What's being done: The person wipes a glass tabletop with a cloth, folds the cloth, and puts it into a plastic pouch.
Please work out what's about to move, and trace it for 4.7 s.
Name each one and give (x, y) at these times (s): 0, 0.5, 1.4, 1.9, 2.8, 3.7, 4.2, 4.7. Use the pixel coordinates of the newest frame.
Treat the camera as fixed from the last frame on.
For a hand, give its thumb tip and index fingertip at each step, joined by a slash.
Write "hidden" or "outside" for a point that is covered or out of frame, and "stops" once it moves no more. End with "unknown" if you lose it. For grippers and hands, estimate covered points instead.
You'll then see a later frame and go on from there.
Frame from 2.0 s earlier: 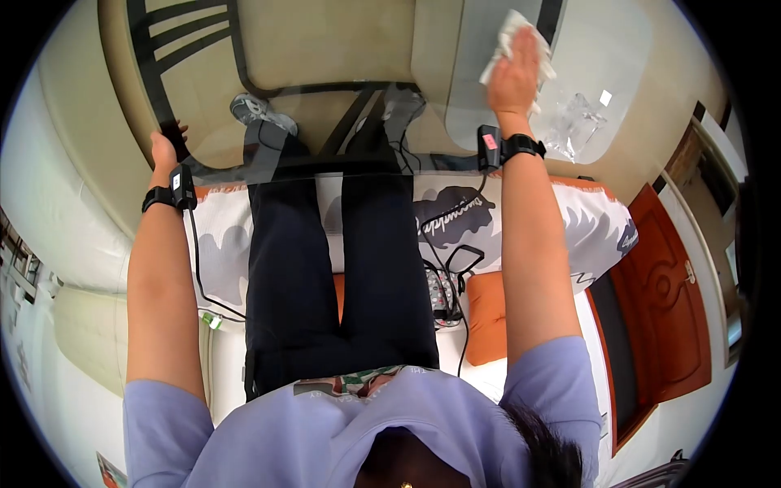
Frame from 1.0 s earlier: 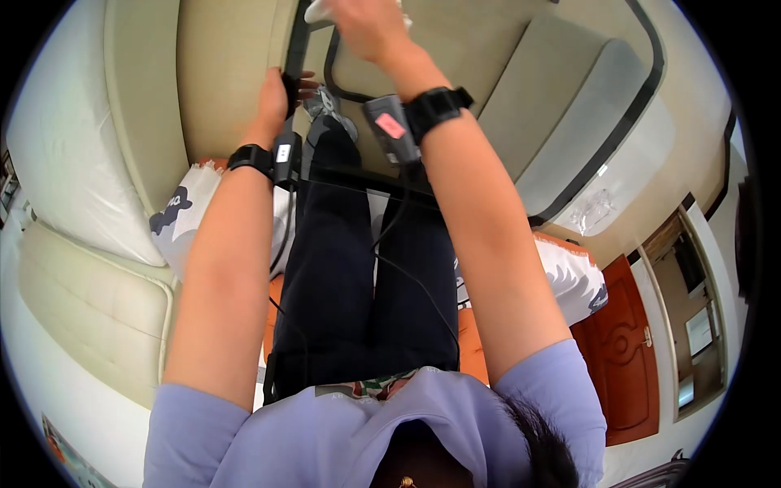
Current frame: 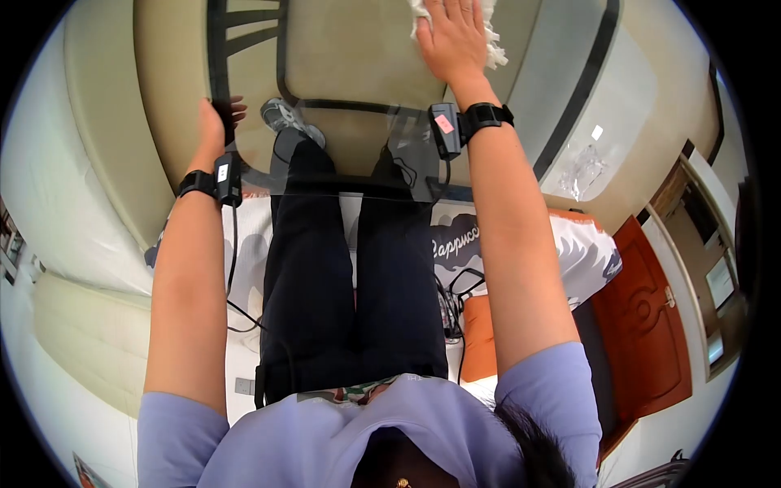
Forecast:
white cloth: (459, 24) (581, 98) outside outside (634, 487) (458, 164) outside (248, 1)
left hand: (206, 98)/(242, 97) (199, 100)/(225, 94) unknown
right hand: (428, 18)/outside (577, 107)/(593, 94) unknown

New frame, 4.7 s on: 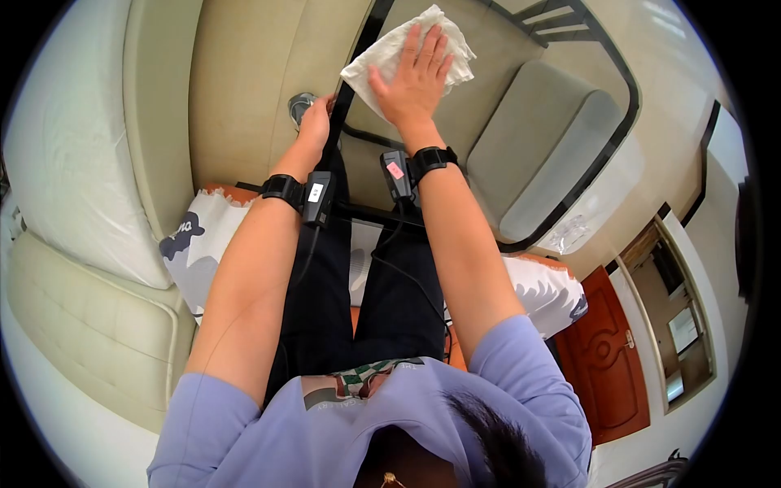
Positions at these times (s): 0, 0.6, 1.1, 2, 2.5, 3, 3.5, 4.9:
white cloth: (408, 62) (373, 56) (520, 77) (599, 204) (533, 45) outside (503, 20) (551, 12)
left hand: (323, 97)/(340, 95) (325, 104)/(347, 109) (323, 105)/(346, 108) (319, 89)/(342, 92) (330, 82)/(355, 102) (330, 84)/(353, 102) (325, 81)/(350, 100) (325, 81)/(345, 102)
right hand: (375, 67)/(417, 26) (349, 75)/(345, 34) (505, 76)/(526, 45) (607, 221)/(607, 203) (561, 53)/(541, 25) (362, 11)/outside (505, 28)/outside (552, 16)/outside

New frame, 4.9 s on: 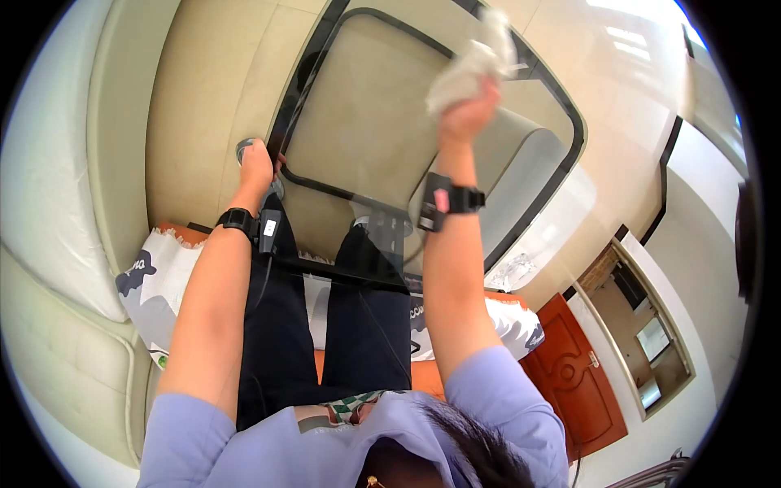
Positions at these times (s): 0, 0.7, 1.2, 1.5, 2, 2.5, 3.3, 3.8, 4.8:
white cloth: (473, 67) (376, 4) (462, 42) (521, 78) (574, 155) (557, 218) (372, 85) (293, 81) (340, 89)
right hand: (472, 73)/(471, 42) outside (445, 24)/outside (505, 69)/(522, 44) (567, 155)/(582, 147) (571, 238)/(568, 217) (375, 112)/(370, 75) (277, 93)/(301, 47) (288, 102)/(302, 54)

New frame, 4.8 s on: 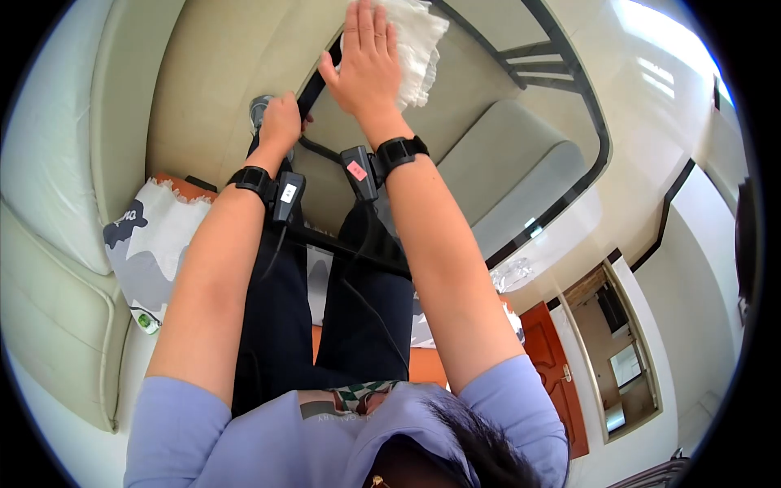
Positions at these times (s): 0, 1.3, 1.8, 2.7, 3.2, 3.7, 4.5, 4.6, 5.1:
white cloth: (395, 49) (567, 182) (556, 227) (459, 53) (543, 136) (554, 133) (513, 113) (471, 77) (372, 45)
left hand: (294, 105)/(298, 119) (273, 89)/(294, 112) (280, 90)/(299, 113) (280, 91)/(297, 115) (277, 93)/(295, 115) (276, 92)/(294, 115) (283, 93)/(299, 115) (283, 91)/(299, 115) (290, 98)/(296, 115)
right hand: (334, 52)/(362, 4) (556, 168)/(576, 158) (565, 242)/(564, 231) (422, 39)/(442, 2) (520, 123)/(550, 112) (526, 117)/(559, 108) (540, 137)/(529, 95) (501, 98)/(491, 53) (334, 43)/(351, 1)

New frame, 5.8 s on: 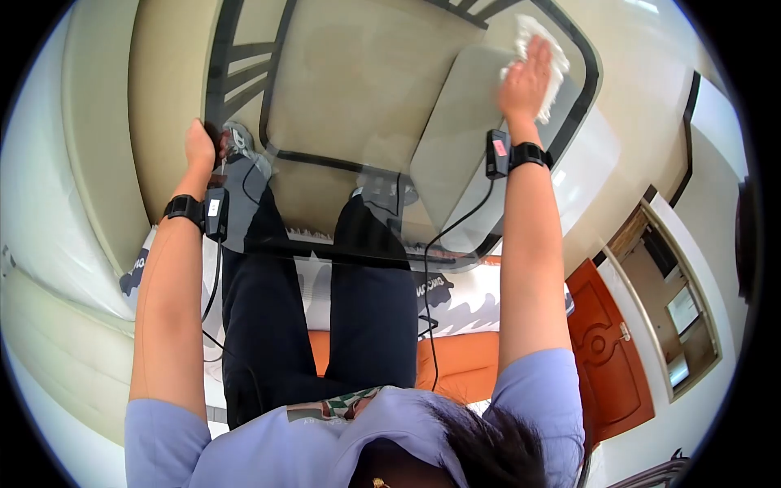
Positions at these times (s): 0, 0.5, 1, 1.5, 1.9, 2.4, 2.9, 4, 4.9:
white cloth: (537, 66) (567, 156) (466, 22) outside outside (582, 55) (560, 147) (240, 128) (373, 264)
left hand: (198, 120)/(222, 132) (197, 119)/(222, 132) (201, 119)/(223, 135) (207, 122)/(226, 136) (203, 123)/(224, 138) (195, 121)/(220, 137) (196, 120)/(222, 133) (183, 143)/(214, 148) (208, 207)/(221, 198)
right hand: (518, 62)/(538, 37) (576, 158)/(574, 150) (492, 54)/(471, 25) outside outside (566, 45)/(581, 29) (546, 150)/(568, 139) (216, 155)/(211, 112) (419, 261)/(380, 239)

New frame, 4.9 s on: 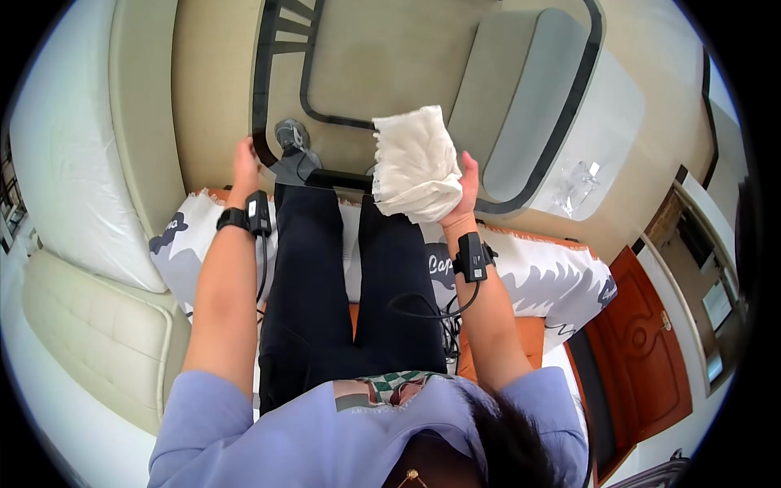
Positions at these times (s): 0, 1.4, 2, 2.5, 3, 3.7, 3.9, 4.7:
white cloth: (415, 165) (340, 174) (363, 175) (353, 195) (368, 149) (363, 143) (361, 131) (258, 26)
left hand: (247, 139)/(261, 135) (328, 202)/(330, 187) (347, 209)/(356, 195) (331, 220)/(342, 213) (336, 188)/(348, 184) (290, 125)/(273, 102) (259, 121)/(241, 110) (245, 100)/(271, 106)
right hand: (462, 158)/(421, 139) (387, 196)/(378, 174) (408, 213)/(409, 180) (405, 213)/(403, 208) (404, 195)/(402, 191) (364, 174)/(347, 149) (362, 157)/(344, 131) (248, 44)/(236, 17)

